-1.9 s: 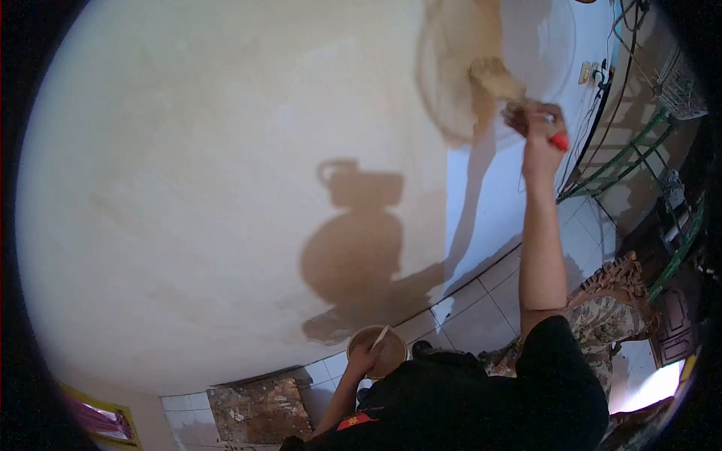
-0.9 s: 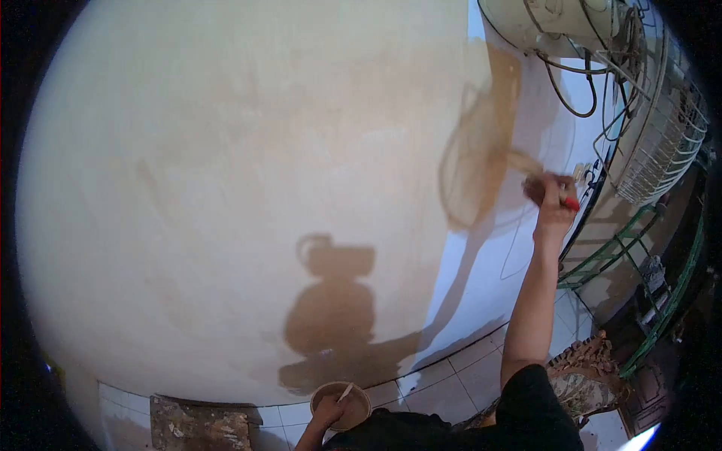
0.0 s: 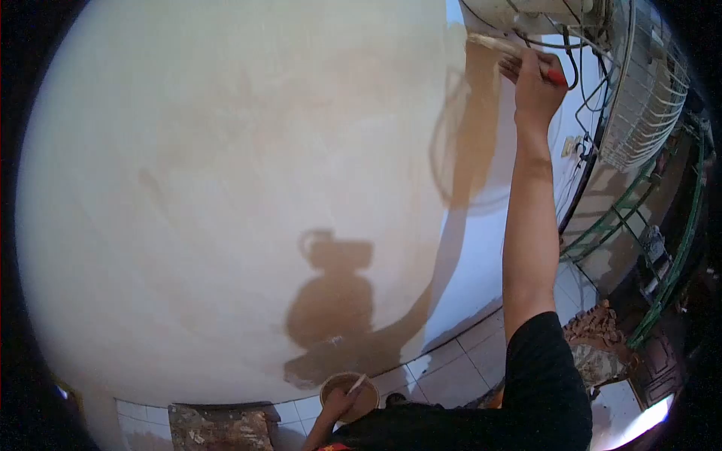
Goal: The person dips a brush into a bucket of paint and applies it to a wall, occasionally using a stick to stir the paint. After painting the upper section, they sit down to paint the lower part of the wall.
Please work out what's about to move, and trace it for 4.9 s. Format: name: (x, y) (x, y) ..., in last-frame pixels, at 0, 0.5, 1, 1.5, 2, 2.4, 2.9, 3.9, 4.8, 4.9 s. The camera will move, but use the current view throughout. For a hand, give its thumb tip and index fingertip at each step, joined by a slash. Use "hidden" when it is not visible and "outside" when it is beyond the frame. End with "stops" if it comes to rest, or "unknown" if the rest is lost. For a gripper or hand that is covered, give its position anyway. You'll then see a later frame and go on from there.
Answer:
wide paintbrush with red-tipped handle: (511, 51) (505, 67) (484, 88) (480, 167) (507, 139) (474, 249) (471, 222) (484, 231) (507, 199) (494, 213)
small paint bucket with white handle: (349, 398) (333, 404) (318, 413) (321, 409) (340, 398) (349, 393) (358, 387) (349, 389) (354, 390) (356, 390)
left hand: (357, 390)/(353, 394) (342, 395)/(339, 399) (327, 404)/(324, 408) (328, 402)/(325, 405) (346, 391)/(342, 392) (355, 385)/(351, 383) (360, 380)/(357, 387) (353, 384)/(351, 376) (357, 384)/(352, 389) (358, 384)/(354, 387)
right hand: (526, 50)/(524, 57) (516, 69)/(515, 72) (502, 74)/(506, 83) (494, 166)/(492, 170) (513, 142)/(510, 143) (478, 249)/(477, 253) (480, 230)/(480, 232) (491, 230)/(490, 232) (512, 207)/(513, 206) (504, 222)/(504, 221)

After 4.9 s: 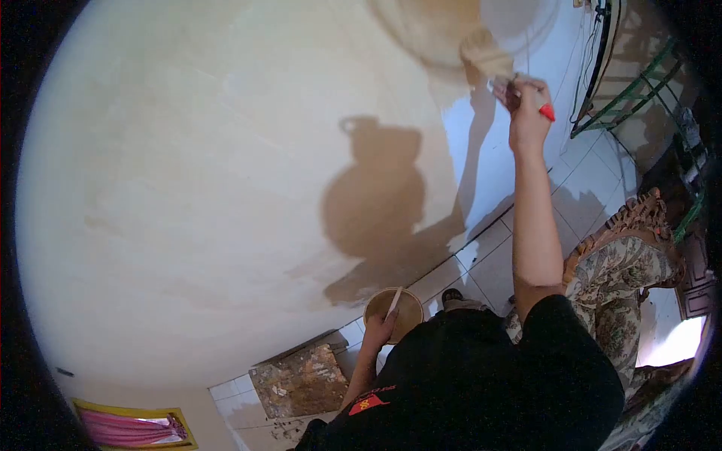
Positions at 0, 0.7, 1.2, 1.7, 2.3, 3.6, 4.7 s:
wide paintbrush with red-tipped handle: (504, 73) (504, 40) outside hidden (498, 2) (476, 114) (496, 159)
small paint bucket with white handle: (394, 316) (391, 322) (389, 324) (384, 324) (380, 327) (390, 319) (389, 311)
left hand: (393, 309)/(392, 311) (394, 313)/(392, 310) (394, 315)/(391, 315) (389, 317)/(387, 315) (384, 322)/(382, 321) (394, 314)/(390, 313) (394, 305)/(391, 305)
right hand: (522, 85)/(522, 84) (527, 47)/(525, 46) outside unknown

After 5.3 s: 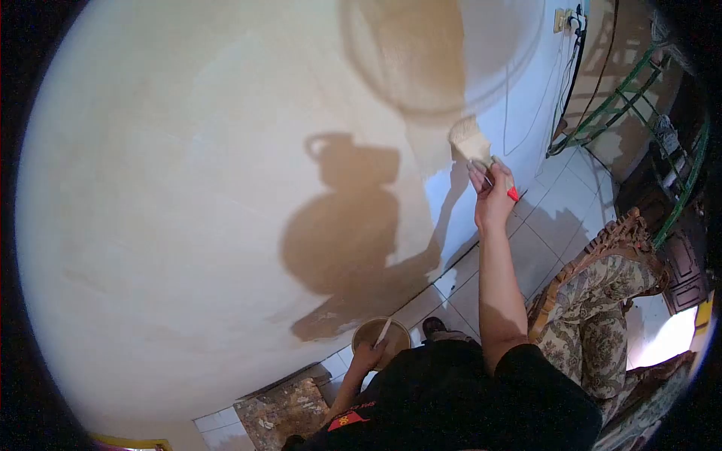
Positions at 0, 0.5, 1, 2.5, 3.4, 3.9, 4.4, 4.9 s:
wide paintbrush with red-tipped handle: (484, 159) (488, 142) (489, 111) (482, 97) (479, 16) (486, 60) (471, 150) (432, 312)
small paint bucket with white handle: (381, 344) (381, 341) (373, 348) (386, 344) (392, 404) (396, 420) (393, 420) (396, 412)
left hand: (386, 339)/(381, 333) (385, 335)/(381, 332) (381, 342)/(375, 341) (394, 336)/(389, 337) (395, 393)/(392, 388) (393, 412)/(397, 416) (389, 414)/(391, 413) (392, 407)/(389, 404)
right hand: (499, 167)/(495, 160) (505, 155)/(495, 148) (507, 123)/(497, 112) (500, 112)/(491, 103) (505, 45)/(493, 36) (509, 57)/(494, 50) (483, 147)/(474, 141) (447, 308)/(441, 304)

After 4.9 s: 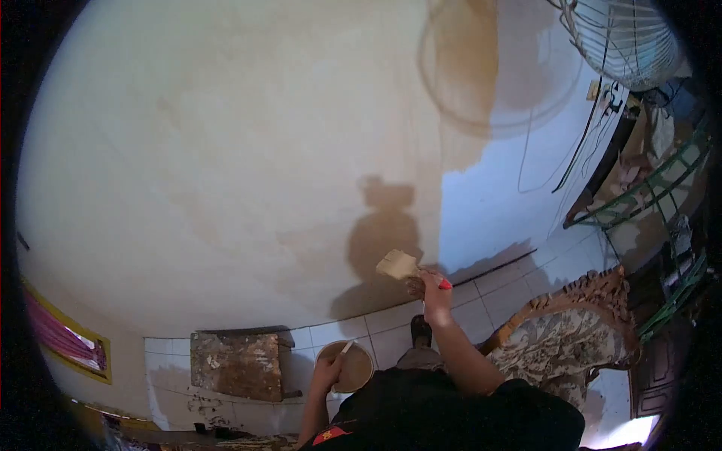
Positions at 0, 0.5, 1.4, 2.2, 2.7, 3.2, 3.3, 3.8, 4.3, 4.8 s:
wide paintbrush with red-tipped handle: (414, 271) outside (354, 314) (333, 351) (337, 351) (344, 335) (347, 334) (352, 332) (346, 333) (355, 329)
small paint bucket with white handle: (345, 366) (347, 365) (310, 362) (317, 365) (315, 358) (324, 356) (325, 356) (317, 358) stops
left hand: (345, 358)/(342, 358) (350, 354)/(347, 355) (290, 329)/(310, 346) (308, 328)/(317, 344) (316, 324)/(324, 341) (325, 325)/(331, 337) (325, 325)/(330, 337) (322, 327)/(324, 344) stops
right hand: (427, 271)/(423, 268) (512, 8)/(511, 3) (363, 303)/(360, 300) (327, 353)/(320, 344) (329, 347)/(322, 336) (341, 333)/(344, 329) (346, 328)/(349, 327) (356, 324)/(357, 323) (349, 324)/(350, 324) (359, 321)/(360, 322)

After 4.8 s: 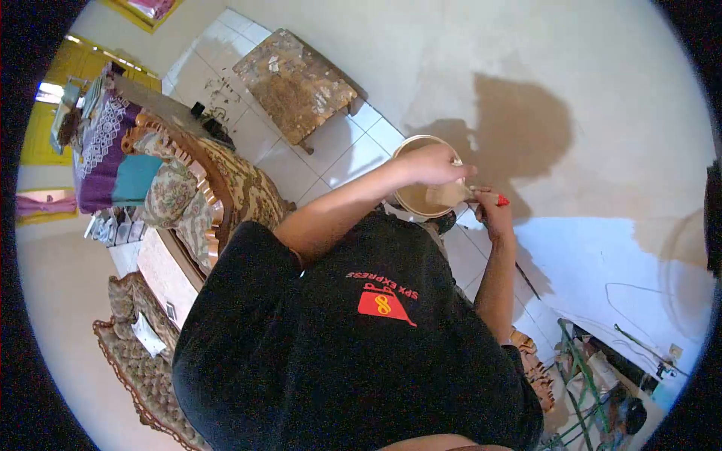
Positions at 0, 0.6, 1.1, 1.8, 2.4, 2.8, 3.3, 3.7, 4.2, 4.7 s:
wide paintbrush with red-tipped handle: (465, 193) (474, 200) (482, 210) (484, 213) (491, 217) (539, 228) (626, 250) (608, 252) (606, 251) (589, 250)
small paint bucket with white handle: (429, 177) (440, 185) (461, 199) (461, 192) (477, 199) (494, 202) (474, 208) (449, 200) (441, 195) (432, 193)
left hand: (472, 172)/(444, 175) (481, 180)/(465, 182) (492, 190)/(478, 195) (499, 189)/(482, 195) (507, 196)/(483, 201) (514, 181)/(500, 189) (485, 187)/(470, 198) (460, 181)/(446, 191) (456, 185)/(438, 194) (447, 183)/(431, 195)
right hand: (479, 194)/(476, 194) (488, 202)/(484, 200) (491, 213)/(489, 211) (495, 218)/(492, 216) (503, 222)/(501, 220) (548, 243)/(547, 238) (618, 263)/(617, 261) (604, 265)/(603, 262) (602, 260)/(602, 254) (587, 258)/(588, 254)

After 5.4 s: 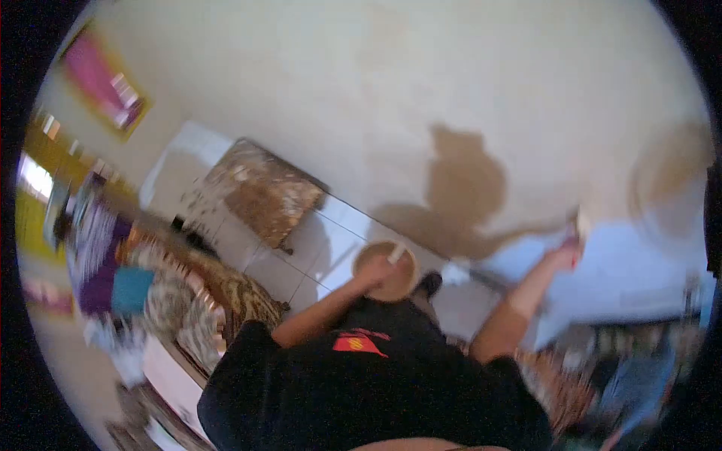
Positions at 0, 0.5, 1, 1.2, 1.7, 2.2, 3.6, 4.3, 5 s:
wide paintbrush with red-tipped handle: (581, 232) (587, 228) (558, 243) (594, 227) (548, 248) (578, 231) (591, 232) (576, 236) (566, 241)
small paint bucket with white handle: (385, 272) (372, 269) (377, 266) (382, 268) (378, 269) (368, 268) (367, 269) (397, 257) (397, 267)
left hand: (402, 262)/(390, 268) (394, 260)/(386, 272) (392, 262)/(381, 274) (396, 264)/(383, 277) (392, 265)/(379, 276) (385, 264)/(376, 271) (381, 264)/(370, 268) (413, 245)/(403, 250) (418, 255)/(406, 266)
right hand: (578, 241)/(579, 235) (588, 238)/(585, 231) (564, 246)/(562, 241) (593, 234)/(593, 228) (551, 252)/(550, 247) (580, 239)/(578, 233) (586, 241)/(585, 234) (574, 248)/(572, 239) (564, 247)/(564, 241)

